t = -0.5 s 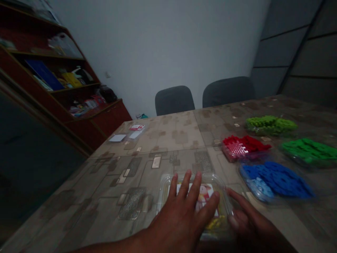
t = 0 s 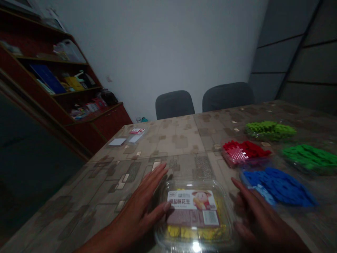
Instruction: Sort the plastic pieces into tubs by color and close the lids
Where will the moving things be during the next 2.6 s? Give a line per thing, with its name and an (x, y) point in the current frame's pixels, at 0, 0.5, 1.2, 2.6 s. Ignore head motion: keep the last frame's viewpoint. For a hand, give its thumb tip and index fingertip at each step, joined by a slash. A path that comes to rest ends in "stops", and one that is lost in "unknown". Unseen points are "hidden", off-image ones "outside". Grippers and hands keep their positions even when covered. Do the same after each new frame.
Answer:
left hand: (168, 204)/(169, 171) (169, 214)/(168, 177) (163, 190)/(171, 180) outside/(188, 207)
right hand: (231, 214)/(228, 181) (208, 230)/(203, 187) (195, 244)/(181, 195) (204, 241)/(190, 194)

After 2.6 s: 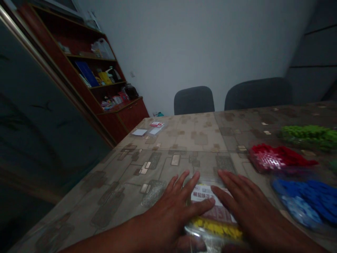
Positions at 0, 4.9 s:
clear lidded tub of yellow pieces: (213, 213) outside
clear tub of red pieces: (281, 160) (243, 162)
left hand: outside/(212, 203) (222, 150)/(224, 142)

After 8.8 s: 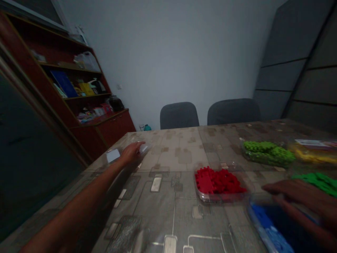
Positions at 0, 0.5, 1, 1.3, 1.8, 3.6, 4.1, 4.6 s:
clear tub of red pieces: (220, 184) (220, 184) (220, 184) (220, 184) (220, 184) (211, 203) outside outside
clear lid with red and white label: (141, 147) (141, 133) (187, 152) (203, 156) (235, 168) (213, 191) outside outside
clear tub of lime green pieces: (268, 153) (261, 151) (252, 155) (255, 159) stops
left hand: (145, 150)/(145, 145) (142, 142)/(140, 125) (163, 163)/(163, 153) (181, 171)/(178, 160) (198, 166)/(211, 158) (183, 178)/(181, 166) (169, 232)/(175, 227) (167, 231)/(176, 228)

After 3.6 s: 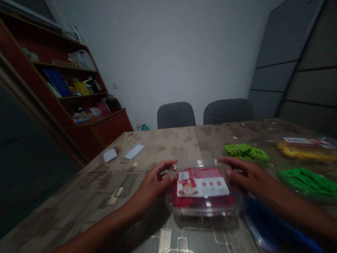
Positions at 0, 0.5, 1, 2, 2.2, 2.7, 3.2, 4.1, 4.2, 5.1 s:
clear tub of red pieces: (203, 197) outside outside outside outside outside (177, 247) outside outside outside
clear lid with red and white label: (202, 184) (191, 251) (191, 252) outside outside outside (174, 244) outside outside outside
left hand: (177, 174)/(175, 163) (163, 224)/(169, 220) (161, 223)/(170, 221) (164, 219)/(169, 227) (166, 217)/(171, 224) (162, 235)/(165, 218) (155, 181)/(154, 184) (177, 208)/(175, 212) (162, 215)/(159, 223) (144, 230)/(151, 238)

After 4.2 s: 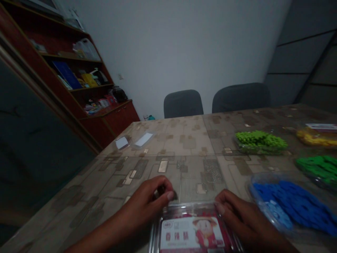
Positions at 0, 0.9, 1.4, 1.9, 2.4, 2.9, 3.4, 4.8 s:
left hand: (175, 194)/(172, 200) (159, 205)/(165, 212) (156, 207)/(158, 216) (159, 208)/(156, 220) (162, 216)/(160, 215) (162, 211)/(162, 213) (161, 208)/(161, 214) (170, 202)/(169, 206)
right hand: (216, 204)/(220, 217) (214, 197)/(209, 209) (215, 200)/(206, 200) (215, 199)/(204, 201) (215, 194)/(204, 205) (213, 194)/(207, 211) (212, 190)/(211, 209) (208, 188)/(212, 205)

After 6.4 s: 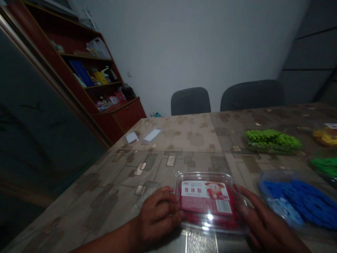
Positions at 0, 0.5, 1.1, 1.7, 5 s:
clear tub of red pieces: (207, 204) (207, 203) (210, 204) (219, 185) outside
clear lid with red and white label: (206, 197) (206, 196) (208, 197) (217, 177) outside
clear tub of lime green pieces: (272, 141) (272, 141) (272, 141) (272, 141) (252, 147)
left hand: (178, 222)/(187, 220) (168, 186)/(173, 174) (185, 188)/(189, 178) (187, 169)/(187, 161) (226, 156)/(229, 154)
right hand: (239, 201)/(229, 189) (244, 192)/(237, 179) (241, 184)/(230, 174) (254, 179)/(241, 168) unknown

